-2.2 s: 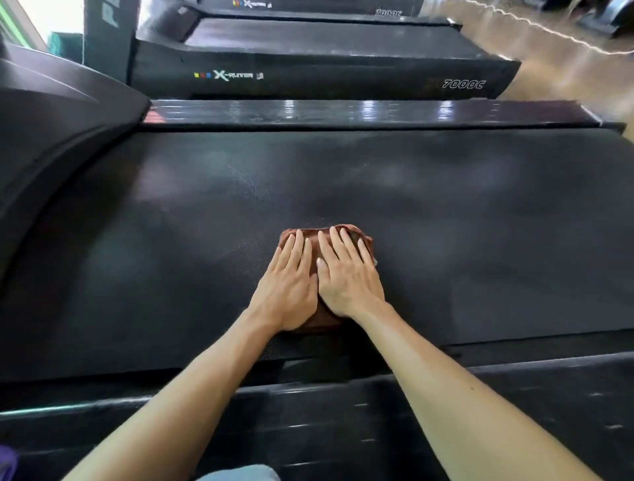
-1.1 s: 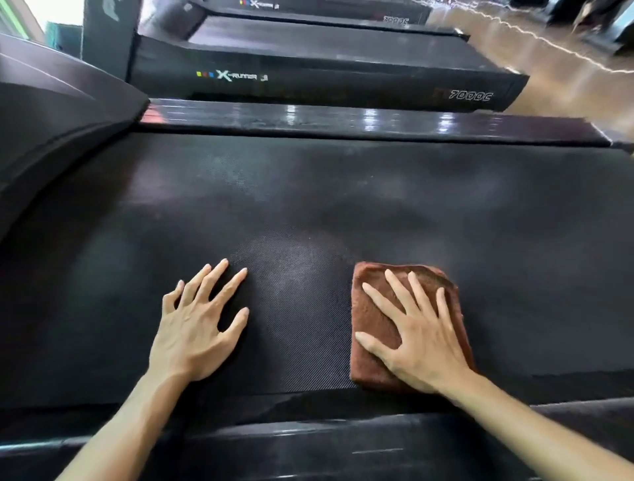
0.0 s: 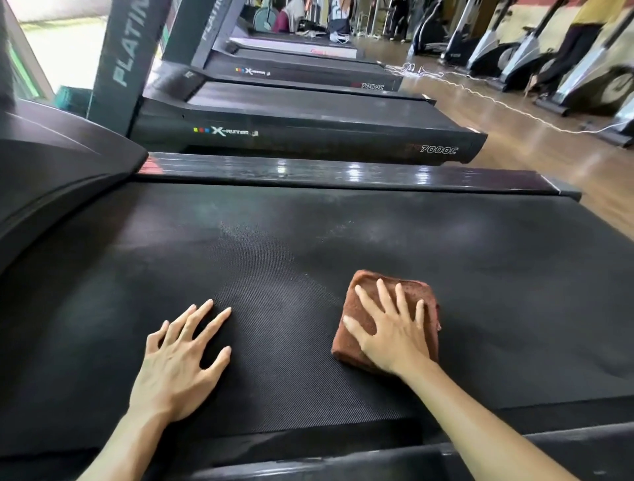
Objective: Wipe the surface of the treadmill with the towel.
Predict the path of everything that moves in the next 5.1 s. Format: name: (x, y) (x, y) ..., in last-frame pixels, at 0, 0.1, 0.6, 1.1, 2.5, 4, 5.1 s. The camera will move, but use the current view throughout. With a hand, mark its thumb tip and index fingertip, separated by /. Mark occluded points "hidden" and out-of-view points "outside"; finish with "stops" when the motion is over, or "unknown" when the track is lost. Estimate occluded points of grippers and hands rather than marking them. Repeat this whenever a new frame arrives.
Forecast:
folded brown towel: (388, 321) (394, 342) (399, 334) (424, 343) (409, 325) (309, 280) (327, 274)
right hand: (346, 318)/(359, 286) (354, 343)/(360, 304) (357, 335)/(366, 297) (384, 339)/(393, 305) (373, 320)/(380, 291) (277, 288)/(277, 262) (296, 282)/(296, 258)

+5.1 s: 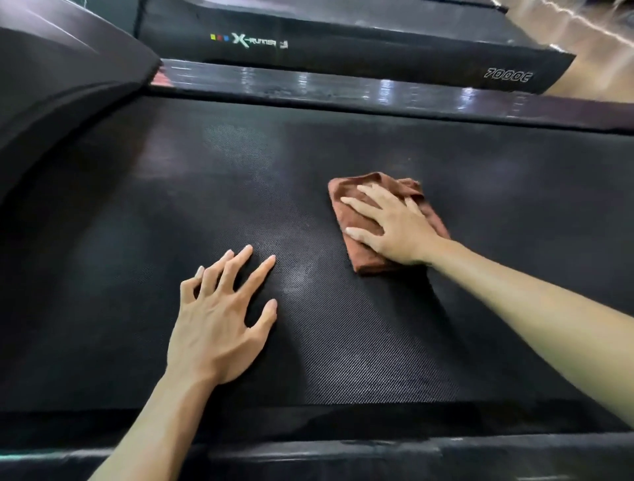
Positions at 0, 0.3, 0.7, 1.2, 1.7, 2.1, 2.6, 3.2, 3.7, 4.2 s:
folded brown towel: (386, 221) (395, 181) (401, 266) (408, 243) (348, 149) (390, 153) (355, 151) (280, 149) (291, 153) (286, 139)
left hand: (271, 301)/(271, 255) (270, 300)/(270, 256) (272, 302)/(271, 258) (258, 263)/(255, 225) (247, 236)/(242, 201) (247, 237)/(242, 203) (246, 235)/(226, 196) (249, 234)/(227, 196) (248, 236)/(222, 194) (317, 156)/(315, 138)
right hand: (349, 229)/(347, 199) (354, 179)/(365, 159) (355, 268)/(361, 232) (367, 241)/(374, 207) (314, 146)/(324, 132) (351, 153)/(365, 136) (322, 155)/(330, 130) (260, 165)/(260, 145) (256, 158)/(265, 143) (350, 181)/(358, 162)

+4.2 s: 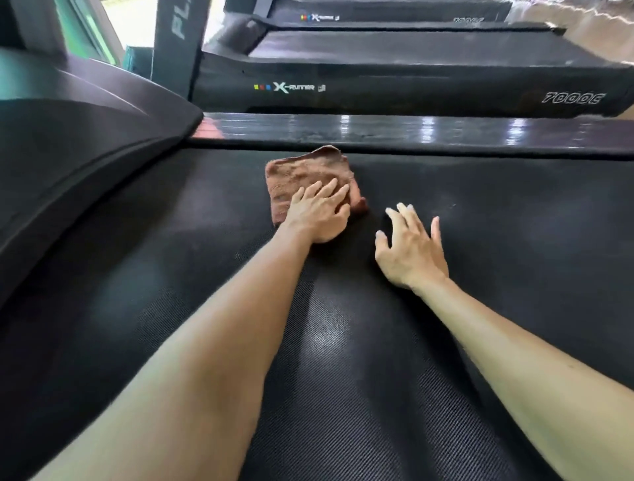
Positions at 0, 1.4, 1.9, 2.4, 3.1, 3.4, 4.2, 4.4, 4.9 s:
folded brown towel: (313, 186) (229, 197) (304, 205) (211, 234) (261, 186) (302, 182) (257, 262) (263, 262) (397, 400)
left hand: (346, 204)/(345, 184) (236, 216)/(239, 198) (319, 228)/(326, 206) (234, 254)/(234, 226) (288, 198)/(283, 180) (310, 202)/(319, 179) (253, 258)/(234, 227) (256, 266)/(232, 236) (399, 414)/(358, 346)
right hand: (383, 232)/(393, 209) (378, 231)/(390, 207) (377, 231)/(390, 206) (377, 230)/(391, 204) (376, 230)/(391, 204) (378, 230)/(391, 205) (291, 233)/(275, 205) (274, 251)/(271, 222) (419, 400)/(407, 340)

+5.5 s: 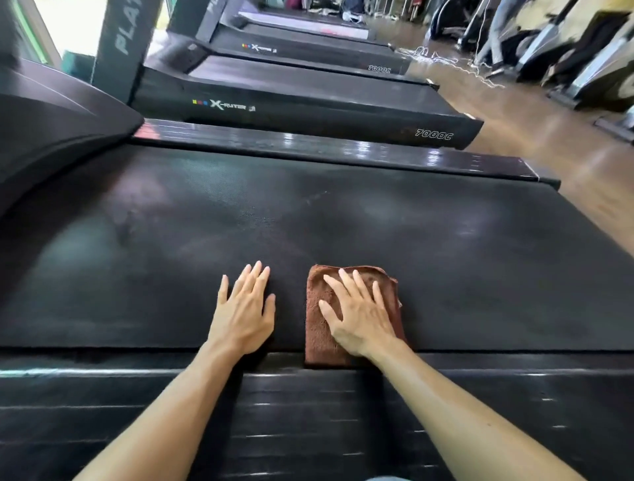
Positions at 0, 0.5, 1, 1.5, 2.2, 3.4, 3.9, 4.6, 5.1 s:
folded brown towel: (353, 315) (367, 282) (372, 297) (384, 319) (414, 280) (389, 256) (380, 263) (311, 233) (336, 254)
left hand: (271, 292)/(264, 264) (280, 295)/(273, 265) (280, 296)/(273, 268) (280, 295)/(273, 267) (280, 295)/(275, 267) (281, 294)/(275, 266) (280, 295)/(275, 266) (281, 293)/(254, 257) (282, 291)/(253, 254)
right hand: (323, 300)/(327, 274) (326, 276)/(344, 250) (333, 299)/(346, 263) (345, 322)/(353, 280) (383, 258)/(408, 249) (359, 244)/(370, 231) (349, 250)/(364, 236) (281, 231)/(286, 215) (303, 248)/(309, 230)

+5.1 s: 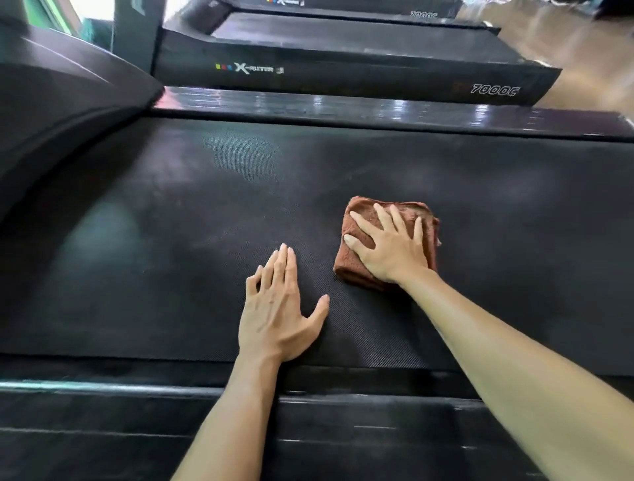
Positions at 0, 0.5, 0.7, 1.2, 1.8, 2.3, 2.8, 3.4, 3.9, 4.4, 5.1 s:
folded brown towel: (387, 243) (349, 274) (317, 257) (199, 249) (221, 278) (184, 223) (228, 275) (296, 284) (392, 296) (500, 276) (468, 334)
left hand: (326, 293)/(289, 245) (361, 268)/(360, 244) (334, 255)/(325, 220) (214, 245)/(195, 216) (236, 276)/(225, 238) (200, 220)/(183, 193) (249, 275)/(232, 237) (296, 287)/(280, 241) (338, 277)/(349, 251) (351, 287)/(344, 250) (351, 289)/(343, 254)
right hand: (347, 235)/(353, 212) (399, 229)/(392, 203) (375, 241)/(365, 219) (275, 270)/(266, 244) (279, 264)/(268, 240) (297, 254)/(290, 226) (293, 249)/(288, 222) (332, 271)/(325, 241) (369, 280)/(362, 260) (454, 256)/(477, 233) (406, 348)/(415, 283)

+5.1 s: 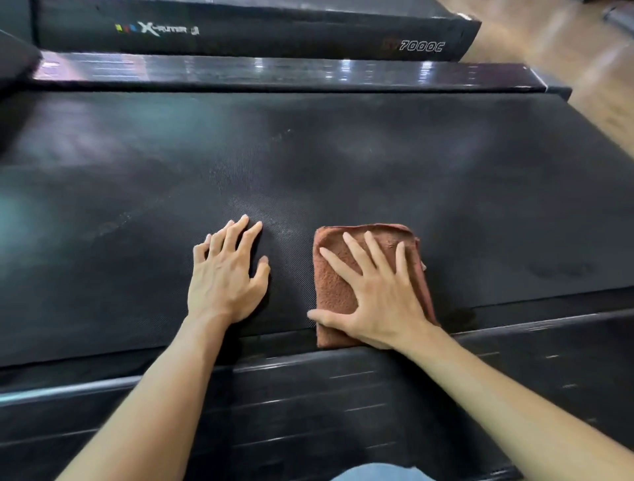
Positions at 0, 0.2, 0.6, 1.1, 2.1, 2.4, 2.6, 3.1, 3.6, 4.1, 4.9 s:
folded brown towel: (371, 286) (407, 278) (370, 282) (418, 275) (333, 281) (399, 249) (371, 238) (387, 234) (406, 238) (414, 253) (393, 185)
left hand: (264, 259)/(257, 226) (264, 257)/(257, 225) (263, 258)/(256, 225) (263, 258)/(255, 225) (257, 256)/(255, 225) (258, 255)/(256, 225) (258, 257)/(256, 226) (257, 255)/(255, 226) (258, 256)/(256, 225) (266, 252)/(257, 238) (312, 190)/(289, 163)
right hand: (313, 308)/(326, 245) (366, 312)/(363, 242) (319, 334)/(326, 246) (379, 327)/(374, 245) (279, 332)/(289, 244) (356, 253)/(367, 212) (323, 242)/(341, 204) (340, 236)/(361, 201) (360, 237)/(374, 206) (372, 254)/(380, 215) (360, 188)/(364, 162)

